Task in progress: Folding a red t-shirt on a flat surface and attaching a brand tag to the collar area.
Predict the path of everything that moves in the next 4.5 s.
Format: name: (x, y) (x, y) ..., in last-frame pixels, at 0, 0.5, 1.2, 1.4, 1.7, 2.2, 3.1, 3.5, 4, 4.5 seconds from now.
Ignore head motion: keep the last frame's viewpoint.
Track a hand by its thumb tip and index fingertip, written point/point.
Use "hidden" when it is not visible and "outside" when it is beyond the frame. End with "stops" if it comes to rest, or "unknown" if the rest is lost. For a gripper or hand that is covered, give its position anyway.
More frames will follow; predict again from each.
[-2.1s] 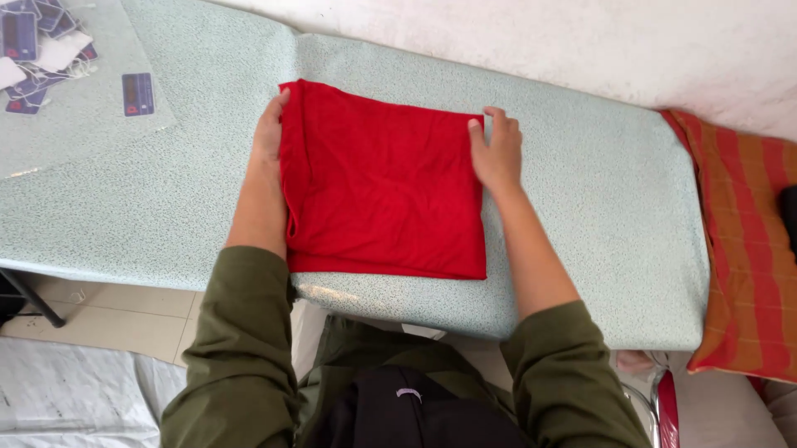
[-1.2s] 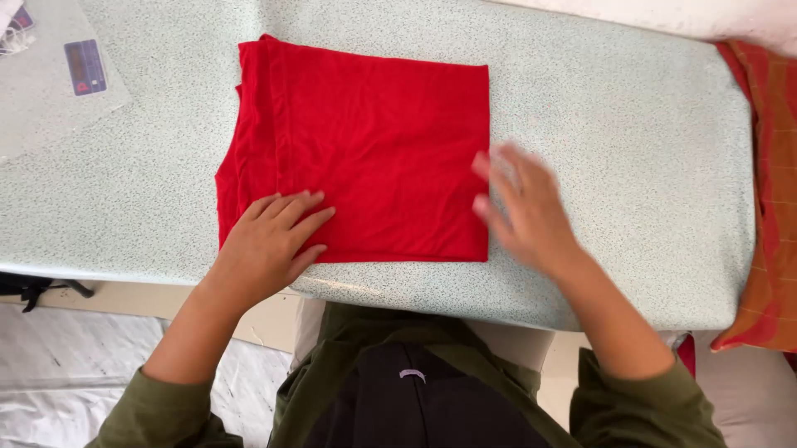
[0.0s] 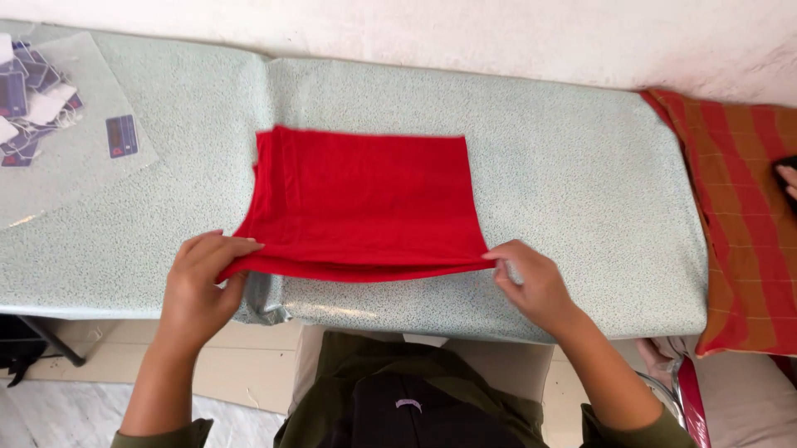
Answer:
red t-shirt: (365, 203) (417, 210) (431, 201) (435, 203) (437, 215) (435, 200) (429, 188) stops
left hand: (248, 259)/(260, 249) (325, 63)/(320, 57) (460, 179)/(463, 146) (462, 170)/(470, 141) (453, 171)/(446, 132) (376, 116)/(368, 92) (368, 100)/(371, 83) (360, 94)/(352, 88) (385, 105)/(376, 98) (373, 102)/(374, 98)
right hand: (501, 264)/(488, 256) (607, 135)/(597, 133) (477, 183)/(488, 152) (470, 228)/(500, 190) (451, 288)/(485, 255) (465, 117)/(470, 106) (471, 106)/(473, 88) (475, 91)/(480, 85) (463, 98)/(467, 77) (374, 151)/(379, 114)

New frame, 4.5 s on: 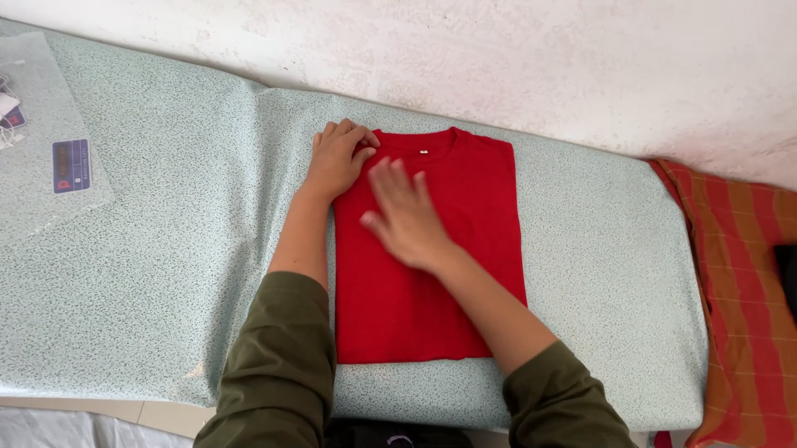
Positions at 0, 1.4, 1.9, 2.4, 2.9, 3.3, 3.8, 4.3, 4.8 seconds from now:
left hand: (372, 150)/(374, 146) (396, 207)/(391, 170) (517, 325)/(523, 272) (450, 338)/(456, 290) (399, 299)/(368, 243) (401, 300)/(367, 244) (398, 299)/(368, 245) (396, 295)/(369, 243) (392, 294)/(368, 246)
right hand: (369, 213)/(379, 170) (487, 196)/(494, 168) (501, 203)/(497, 175) (498, 198)/(508, 166) (444, 225)/(458, 185) (453, 217)/(469, 182) (435, 224)/(449, 186) (428, 233)/(436, 193) (477, 204)/(495, 175)

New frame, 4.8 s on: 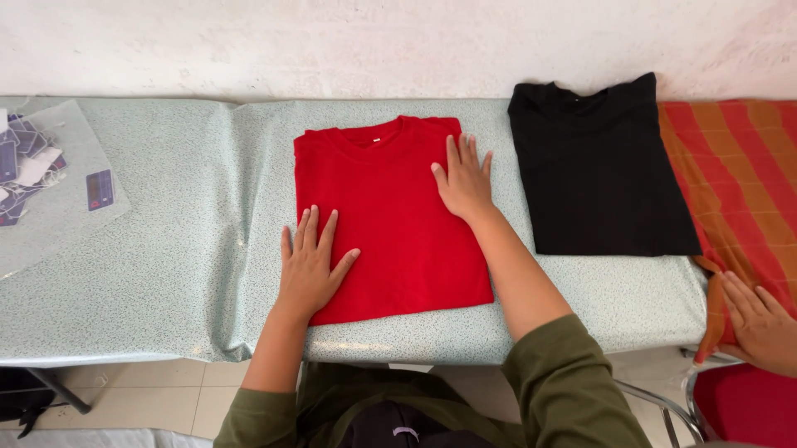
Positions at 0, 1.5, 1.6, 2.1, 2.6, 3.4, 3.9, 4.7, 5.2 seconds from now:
clear plastic bag with label: (52, 187) outside (3, 219) (110, 234) (159, 211) stops
blue brand tag with white string: hidden hidden hidden hidden hidden hidden outside (388, 195) (403, 186)
left hand: (358, 249)/(335, 214) (101, 235)/(54, 233) (109, 246)/(70, 245) (164, 216)/(164, 218) (20, 125)/(35, 124) (35, 157)/(40, 165) outside (377, 171)/(370, 151) (426, 186)/(430, 174)
right hand: (431, 165)/(446, 138) (395, 196)/(401, 162) (396, 197)/(402, 163) (395, 196)/(401, 162) (394, 191)/(398, 158) (394, 188)/(395, 156) (394, 189)/(397, 159) (475, 154)/(462, 141) (450, 202)/(448, 200)

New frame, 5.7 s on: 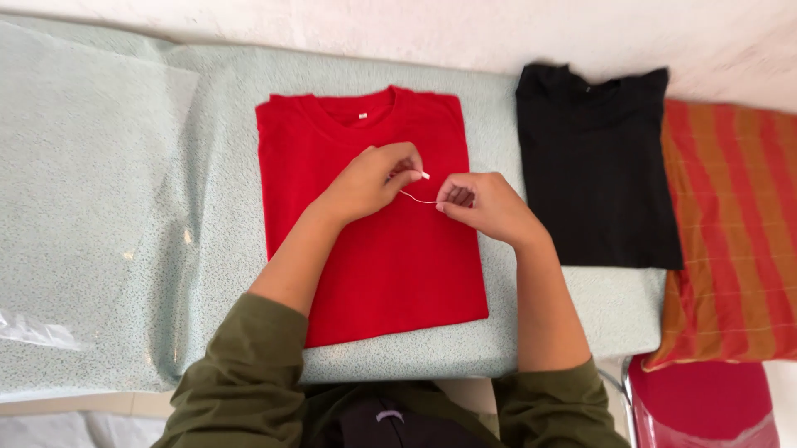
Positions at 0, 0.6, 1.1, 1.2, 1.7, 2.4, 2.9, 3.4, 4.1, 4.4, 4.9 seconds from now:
blue brand tag with white string: (384, 191) (379, 194) (383, 203) (386, 198) (378, 213) (398, 223) (400, 225) (397, 231) stops
left hand: (419, 175)/(418, 172) (374, 153)/(383, 149) (393, 170)/(401, 177) (397, 173)/(402, 179) (398, 179)/(399, 187) (416, 205)/(418, 204) (418, 217)/(418, 216) (399, 166)/(402, 154) (397, 167)/(401, 158) (393, 165)/(398, 159) (391, 165)/(395, 160)
right hand: (441, 211)/(440, 206) (418, 165)/(412, 159) (408, 160)/(407, 152) (401, 165)/(401, 155) (397, 175)/(398, 161) (427, 162)/(430, 153) (446, 146)/(450, 140) (404, 167)/(409, 160) (404, 169)/(402, 159) (400, 170)/(401, 160) (408, 163)/(406, 145)

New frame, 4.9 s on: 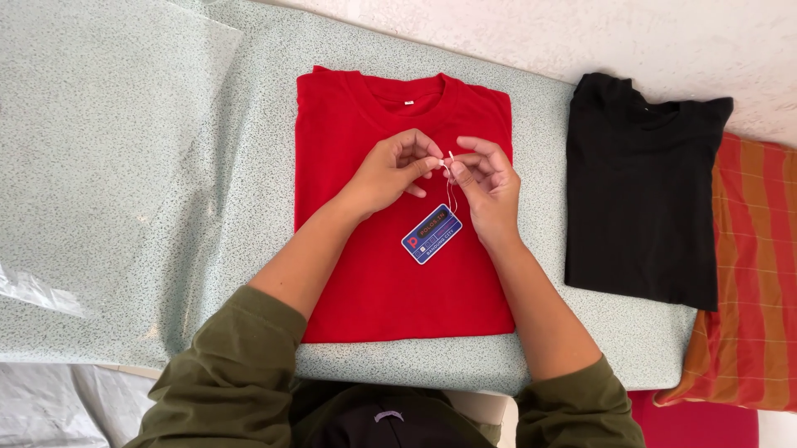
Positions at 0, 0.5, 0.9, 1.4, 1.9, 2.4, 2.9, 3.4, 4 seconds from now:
blue brand tag with white string: (431, 234) (431, 234) (432, 234) (431, 235) (432, 234) (432, 233) (425, 221) (440, 217) (447, 216)
left hand: (436, 162)/(441, 156) (438, 163)/(442, 158) (439, 160)/(442, 155) (441, 163)/(444, 155) (445, 167)/(447, 156) (440, 159)/(443, 152) (420, 136)/(426, 129) (407, 125)/(416, 114) (390, 128)/(401, 116)
right hand: (455, 162)/(456, 143) (456, 162)/(451, 157) (450, 164)/(447, 156) (449, 165)/(449, 156) (450, 165)/(451, 156) (445, 169)/(453, 154) (431, 186)/(440, 159) (426, 199)/(432, 167) (432, 199)/(429, 184)

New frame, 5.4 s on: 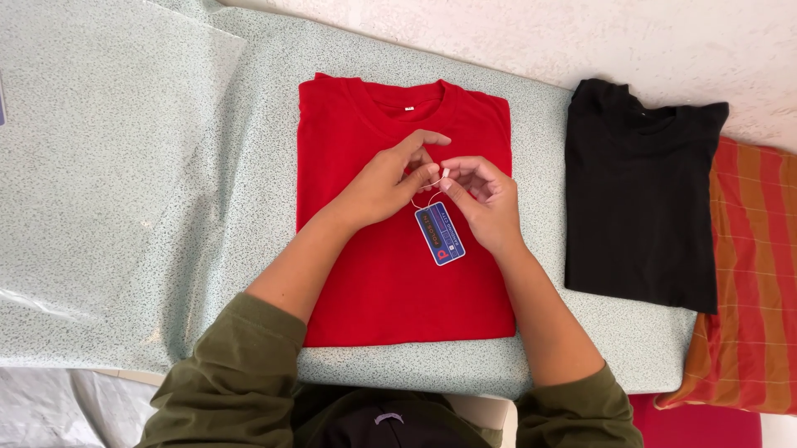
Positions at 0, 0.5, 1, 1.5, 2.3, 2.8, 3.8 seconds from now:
left hand: (435, 169)/(446, 145) (439, 174)/(441, 170) (439, 178)/(442, 173) stops

